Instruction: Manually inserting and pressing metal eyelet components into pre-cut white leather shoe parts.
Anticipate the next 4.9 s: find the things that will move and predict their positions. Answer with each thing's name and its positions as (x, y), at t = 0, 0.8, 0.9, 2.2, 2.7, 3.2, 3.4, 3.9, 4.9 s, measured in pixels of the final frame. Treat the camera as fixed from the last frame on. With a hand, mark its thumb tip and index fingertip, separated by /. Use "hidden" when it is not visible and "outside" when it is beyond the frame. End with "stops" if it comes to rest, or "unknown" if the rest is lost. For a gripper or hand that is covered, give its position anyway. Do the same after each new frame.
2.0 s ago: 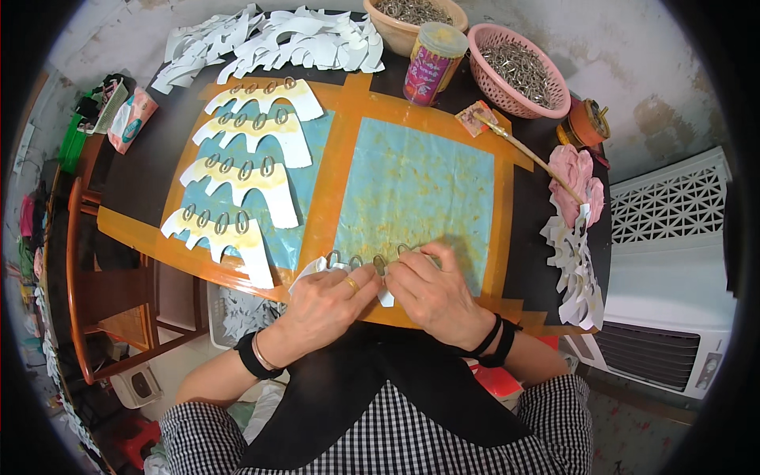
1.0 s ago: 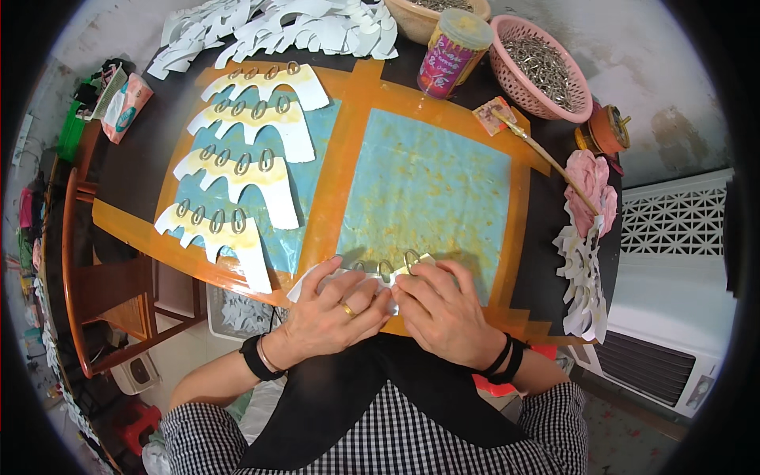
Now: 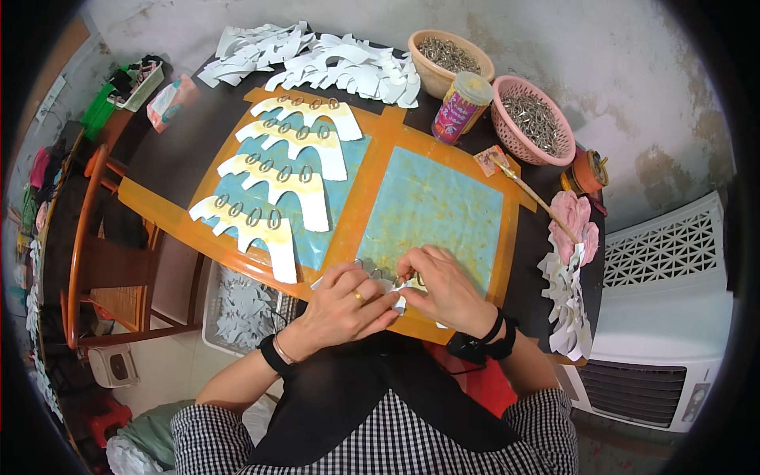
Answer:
white leather shoe part with metal eyelets: (389, 289) (385, 257) (382, 257) (382, 252) (376, 261) (383, 258) (382, 263) (387, 255) (385, 253)
left hand: (394, 312)/(395, 295) (381, 264)/(386, 275) (381, 266)/(388, 276) (382, 269)/(376, 270) (377, 272)/(364, 273) (382, 280)/(373, 274) (385, 277)/(375, 255) (381, 255)/(381, 248) (392, 254)/(393, 251)
right hand: (404, 293)/(403, 274) (389, 287)/(405, 262) (388, 282)/(403, 260) (396, 269)/(402, 262) (418, 256)/(424, 252) (396, 243)/(405, 216) (394, 252)/(410, 219) (404, 255)/(419, 231) (399, 241)/(406, 225)

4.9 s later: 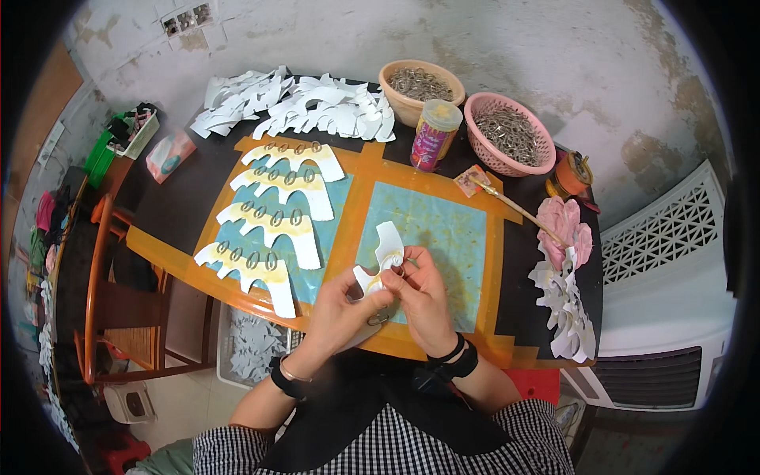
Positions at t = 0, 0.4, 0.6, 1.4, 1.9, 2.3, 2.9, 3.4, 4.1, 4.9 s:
white leather shoe part with metal eyelets: (374, 283) (378, 277) (375, 277) (370, 296) (371, 353) (378, 381) (364, 362) (421, 369) (419, 383) (401, 370)
left hand: (380, 282)/(382, 280) (373, 271)/(379, 277) (368, 269)/(374, 277) (383, 307)/(381, 295) (370, 359)/(384, 351) (354, 351)/(378, 347) (390, 383)/(382, 354) (434, 402)/(419, 381) (429, 419)/(414, 395) (414, 397)/(408, 374)
right hand: (385, 271)/(392, 254) (380, 277)/(395, 255) (375, 279)/(394, 253) (388, 288)/(394, 262) (380, 371)/(382, 363) (389, 374)/(381, 373) (387, 378)/(384, 371) (429, 381)/(431, 381) (430, 393)/(431, 389) (413, 384)/(411, 380)

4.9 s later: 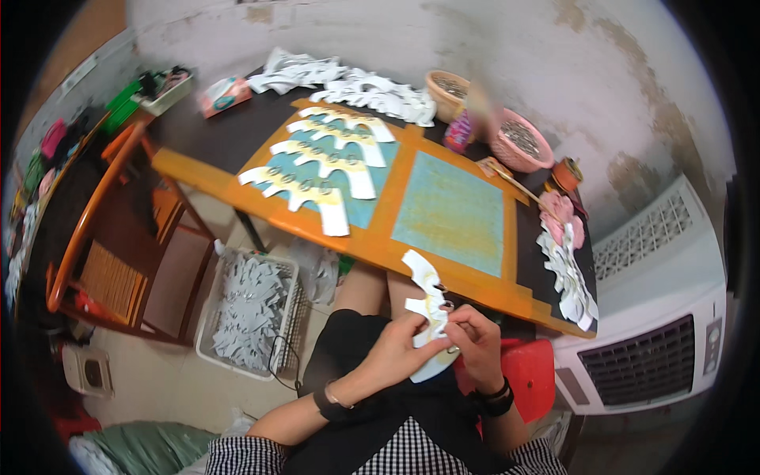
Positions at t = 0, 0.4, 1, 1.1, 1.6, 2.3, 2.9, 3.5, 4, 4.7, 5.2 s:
white leather shoe part with metal eyelets: (433, 315) (443, 286) (447, 248) (451, 245) (468, 241) (448, 218) (427, 208) (427, 221) (430, 235) stops
left hand: (447, 343)/(438, 322) (456, 319)/(444, 297) (456, 264)/(449, 256) (456, 251)/(453, 248) (456, 229)/(460, 234) (460, 241)/(445, 216) (440, 227)/(419, 201) (445, 233)/(417, 210) (447, 261)/(454, 225) (441, 265)/(449, 254) (440, 261)/(449, 255)
right hand: (447, 328)/(445, 323) (453, 299)/(456, 299) (472, 265)/(467, 267) (470, 267)/(468, 269) (485, 250)/(478, 252) (466, 225)/(467, 221) (453, 217)/(454, 205) (449, 238)/(448, 231) (453, 250)/(458, 246) (465, 260)/(466, 253) (464, 253)/(466, 248)

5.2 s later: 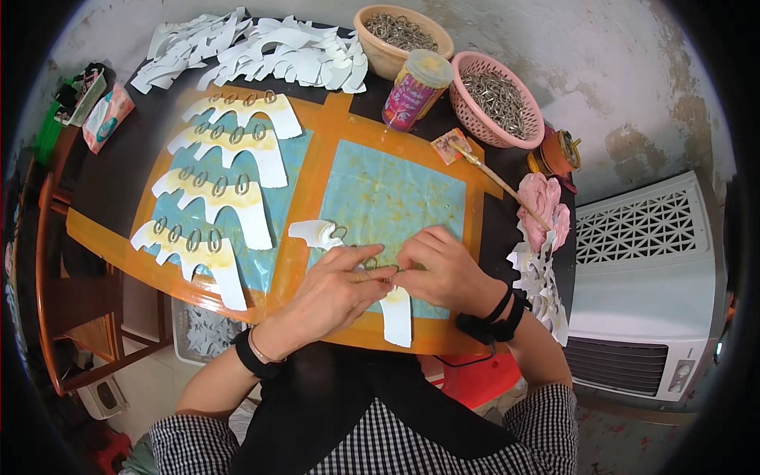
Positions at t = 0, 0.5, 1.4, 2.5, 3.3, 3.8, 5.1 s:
white leather shoe part with metal eyelets: (360, 267) (358, 265) (359, 266) (358, 266) (360, 266) (362, 280) (361, 294)
left hand: (376, 296)/(387, 288) (382, 297)/(391, 282) (384, 297)/(390, 283) (383, 295)/(388, 282) (374, 288)/(384, 278) (374, 282)/(381, 274) (370, 278)/(378, 271)
right hand: (407, 282)/(408, 281) (415, 298)/(409, 293) (416, 301)/(414, 296) (413, 297)/(408, 286) (407, 312)/(397, 292) (406, 301)/(406, 293) (401, 309)/(386, 293)

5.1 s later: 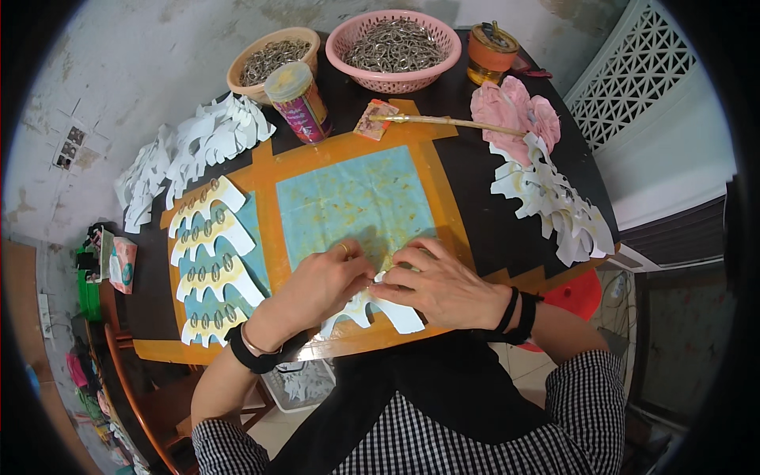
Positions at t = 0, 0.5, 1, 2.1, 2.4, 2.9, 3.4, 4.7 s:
left hand: (363, 283)/(366, 274) (357, 293)/(361, 277) (352, 291)/(365, 273) (359, 311)/(371, 290) (358, 307)/(371, 292) (345, 317)/(352, 312) (359, 330)/(349, 326) (401, 319)/(393, 287)
right hand: (404, 298)/(381, 290) (407, 299)/(383, 293) (412, 301)/(382, 287) (411, 302)/(386, 290) (412, 301)/(388, 292) (406, 305)/(386, 290) (404, 309)/(382, 288) (400, 276)/(399, 274)

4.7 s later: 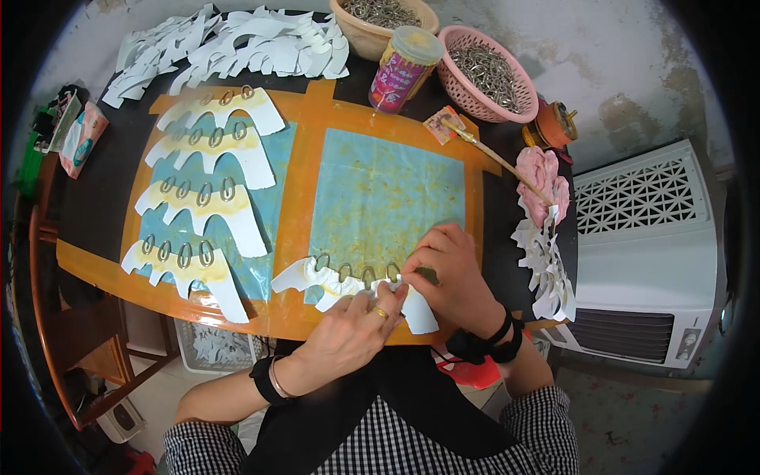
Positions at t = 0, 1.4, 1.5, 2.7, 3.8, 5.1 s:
left hand: (391, 319)/(399, 286) (397, 318)/(400, 276) (397, 319)/(400, 276) (378, 290)/(385, 277) (367, 308)/(379, 290) (385, 320)/(387, 296)
right hand: (409, 277)/(411, 275) (408, 266)/(415, 250) (408, 265)/(414, 250) (404, 286)/(403, 277) (402, 301)/(399, 292) (400, 305)/(401, 289)

